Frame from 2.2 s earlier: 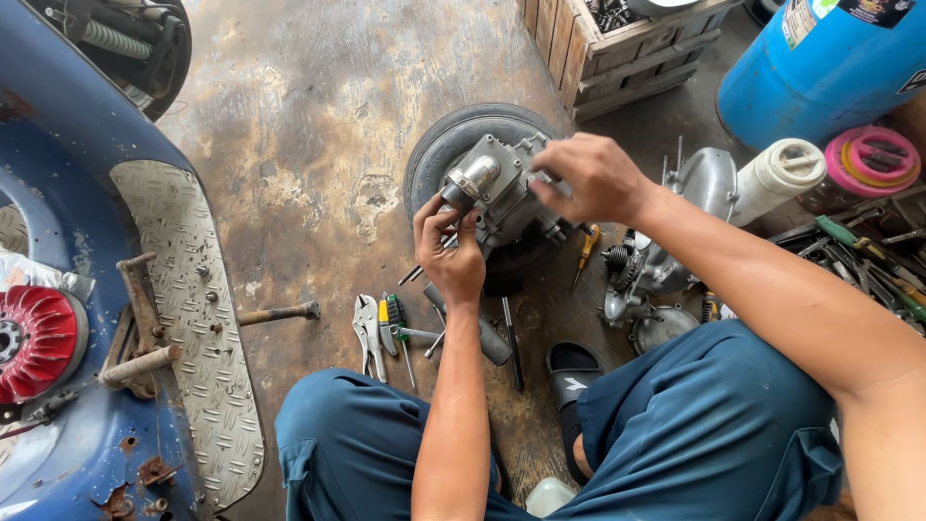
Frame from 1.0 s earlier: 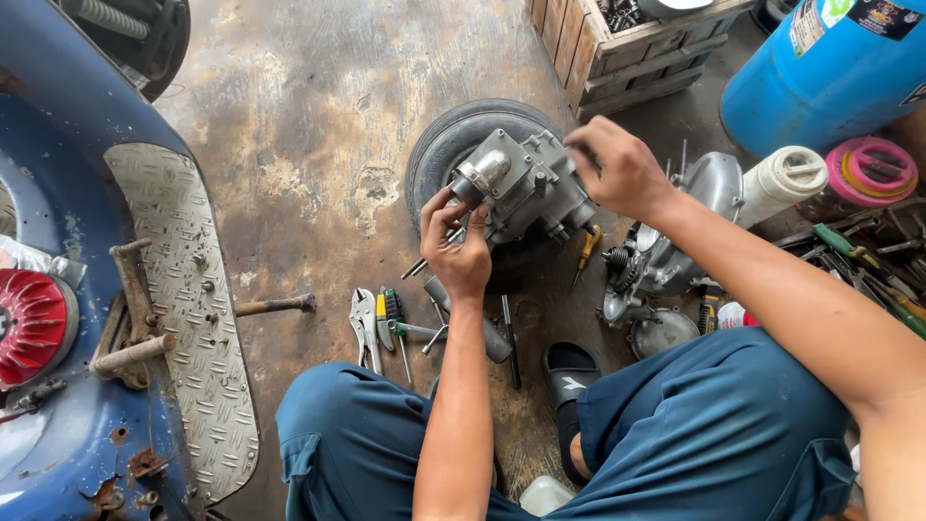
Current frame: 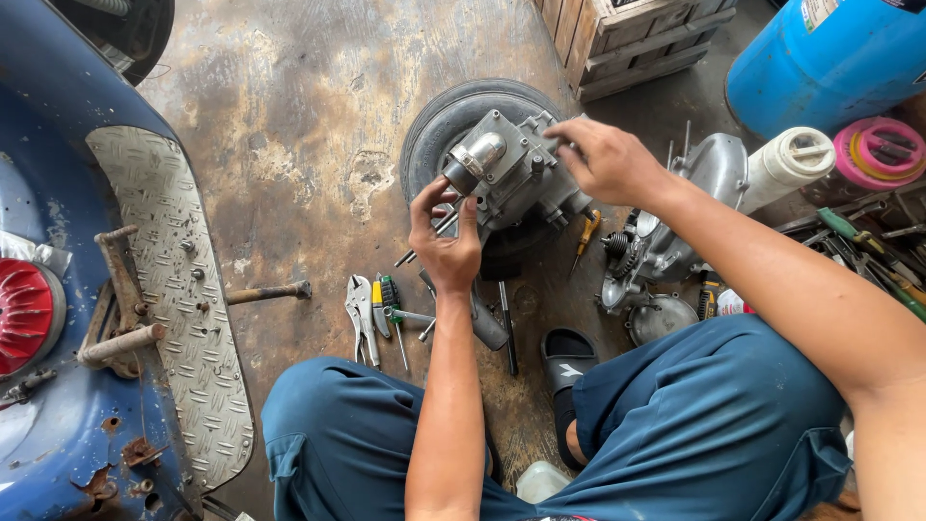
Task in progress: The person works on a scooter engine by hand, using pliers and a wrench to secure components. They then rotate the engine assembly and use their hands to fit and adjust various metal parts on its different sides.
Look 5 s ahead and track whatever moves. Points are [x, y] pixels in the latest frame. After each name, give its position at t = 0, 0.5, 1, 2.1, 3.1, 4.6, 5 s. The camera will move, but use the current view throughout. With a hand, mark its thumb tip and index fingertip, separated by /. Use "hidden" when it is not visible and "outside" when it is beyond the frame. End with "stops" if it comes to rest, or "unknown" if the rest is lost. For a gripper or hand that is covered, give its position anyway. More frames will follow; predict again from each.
left hand: [473, 197]/[448, 183] [449, 201]/[435, 183] [455, 203]/[438, 193] [450, 202]/[444, 201] [450, 199]/[440, 199] [441, 205]/[408, 178] [450, 219]/[439, 203]
right hand: [558, 157]/[548, 136] [574, 135]/[565, 121] [562, 111]/[551, 101] [558, 139]/[526, 115] [550, 156]/[544, 146] [575, 139]/[564, 108] [574, 136]/[567, 119]

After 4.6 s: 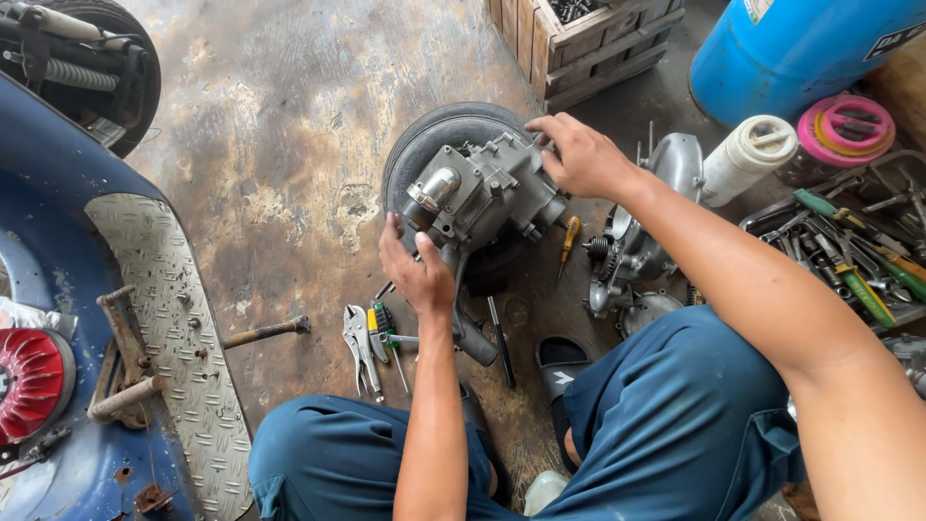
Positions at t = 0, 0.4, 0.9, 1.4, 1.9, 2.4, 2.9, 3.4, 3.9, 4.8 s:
silver scooter engine assembly: [483, 197] [477, 195] [479, 187] [470, 177] [464, 175] [461, 176] [474, 170] stops
left hand: [422, 236]/[389, 213] [434, 247]/[422, 234] [468, 212]/[410, 197] [460, 195]/[402, 173] [447, 189]/[389, 174] [425, 178]/[383, 171] [408, 174]/[377, 167] [411, 171]/[381, 164] [415, 170]/[383, 164] [442, 167]/[398, 159]
right hand: [544, 157]/[530, 129] [543, 155]/[535, 139] [573, 177]/[574, 165] [550, 169]/[556, 142] [545, 155]/[551, 141] [557, 148]/[545, 128] [556, 140]/[548, 112] [554, 129]/[552, 118] [563, 129]/[555, 116] [565, 127]/[558, 129]

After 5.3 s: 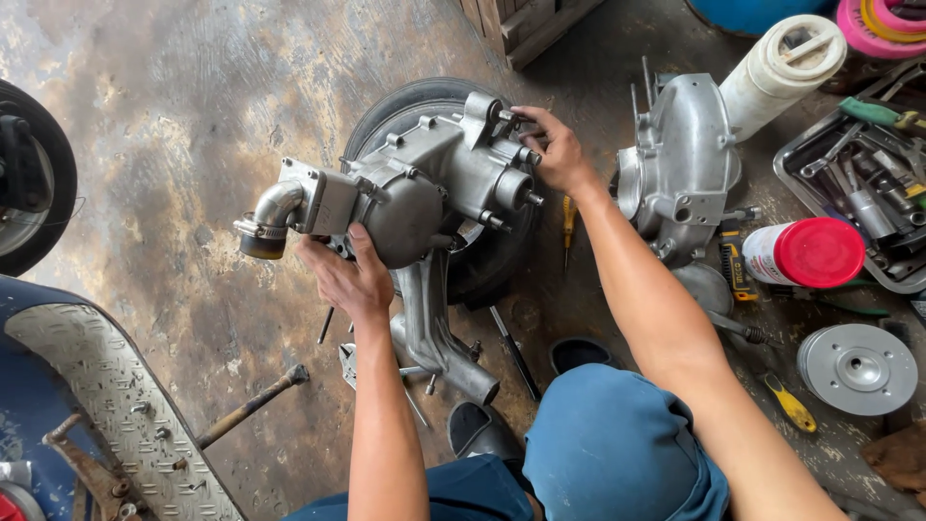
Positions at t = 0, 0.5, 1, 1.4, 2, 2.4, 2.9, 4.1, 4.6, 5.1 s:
left hand: [354, 225]/[316, 225] [353, 223]/[306, 224] [350, 225]/[310, 222] [345, 225]/[312, 223] [343, 224]/[315, 224] [337, 222]/[312, 223] stops
right hand: [522, 141]/[512, 110] [501, 138]/[511, 105] [504, 134]/[511, 110] [509, 141]/[507, 106] [512, 162]/[510, 123] [511, 161]/[508, 135] [520, 140]/[508, 114] [516, 154]/[509, 120] [512, 155]/[512, 113] [529, 152]/[529, 123]

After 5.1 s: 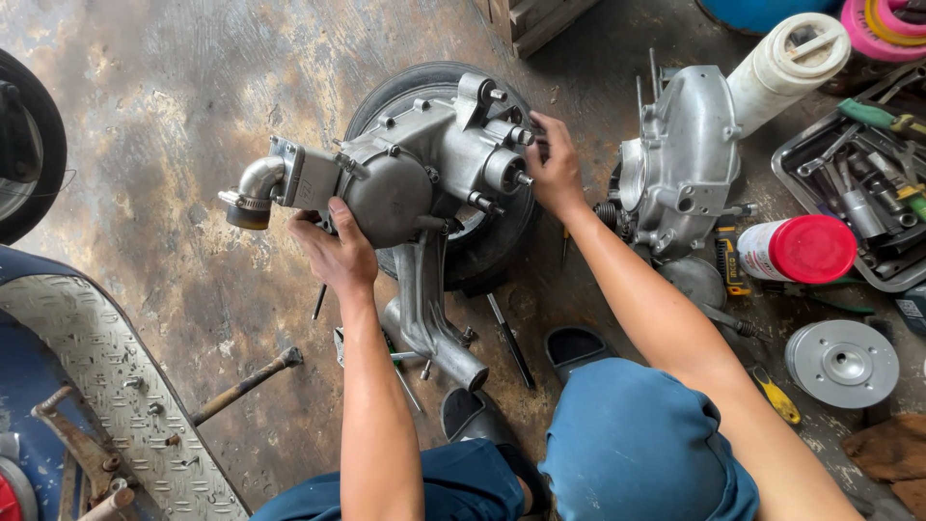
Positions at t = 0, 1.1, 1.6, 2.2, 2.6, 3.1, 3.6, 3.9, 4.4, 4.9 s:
left hand: [335, 203]/[312, 209] [355, 209]/[315, 216] [358, 209]/[315, 214] [362, 199]/[300, 205] [367, 181]/[301, 161] [313, 174]/[307, 165] [324, 174]/[308, 159] [307, 172]/[292, 165] [348, 174]/[291, 168] [348, 173]/[291, 168]
right hand: [531, 142]/[533, 113] [526, 199]/[535, 191] [526, 197]/[534, 190] [526, 184]/[540, 201] [514, 219]/[521, 234] [490, 226]/[497, 243] [486, 243]/[501, 256] [536, 183]/[537, 179] [511, 175]/[521, 148] [514, 162]/[525, 145]

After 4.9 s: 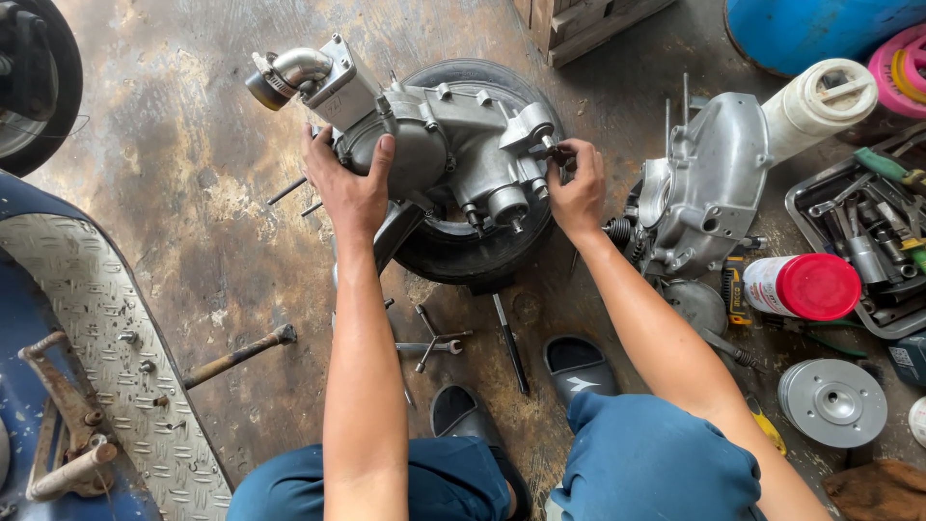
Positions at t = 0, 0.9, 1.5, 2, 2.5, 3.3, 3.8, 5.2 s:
silver scooter engine assembly: [437, 155] [434, 155] [429, 158] [431, 157] [434, 176] [439, 184] [433, 186] [431, 189]
left hand: [391, 142]/[328, 129] [380, 132]/[323, 124] [372, 122]/[326, 125] [370, 125]/[331, 138] [349, 134]/[341, 125] [353, 133]/[355, 130] [395, 146]/[359, 148] [380, 160]/[352, 172]
right hand: [551, 159]/[566, 143] [552, 167]/[561, 160] [553, 166]/[561, 154] [559, 155]/[569, 145] [565, 190]/[575, 182] [573, 209]/[587, 198] [540, 176]/[564, 147] [553, 170]/[559, 146]

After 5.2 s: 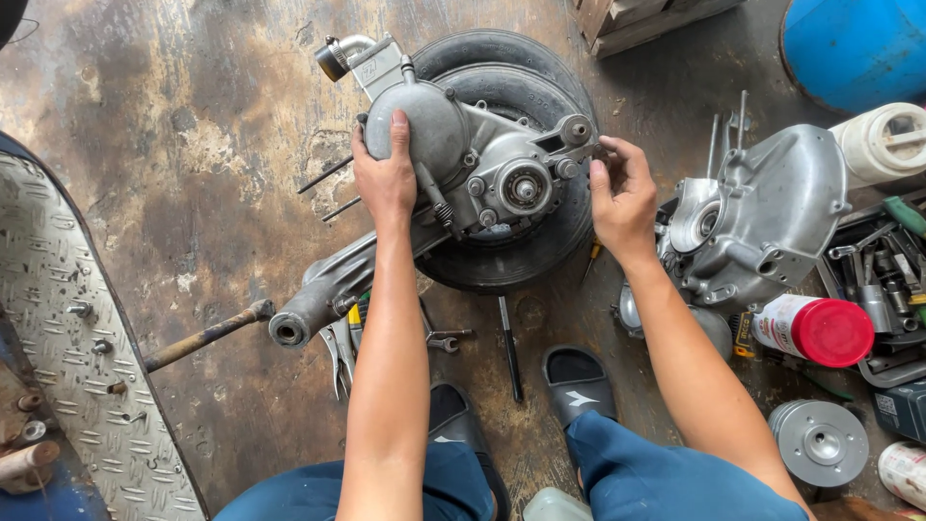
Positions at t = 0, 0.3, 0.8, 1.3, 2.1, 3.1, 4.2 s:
left hand: [402, 118]/[359, 125] [415, 130]/[348, 142] [452, 144]/[351, 141] stops
right hand: [592, 165]/[604, 140] [588, 170]/[597, 141] [582, 178]/[600, 164] [580, 195]/[595, 182] [575, 194]/[585, 156] [577, 229]/[588, 198] [585, 222]/[598, 169]

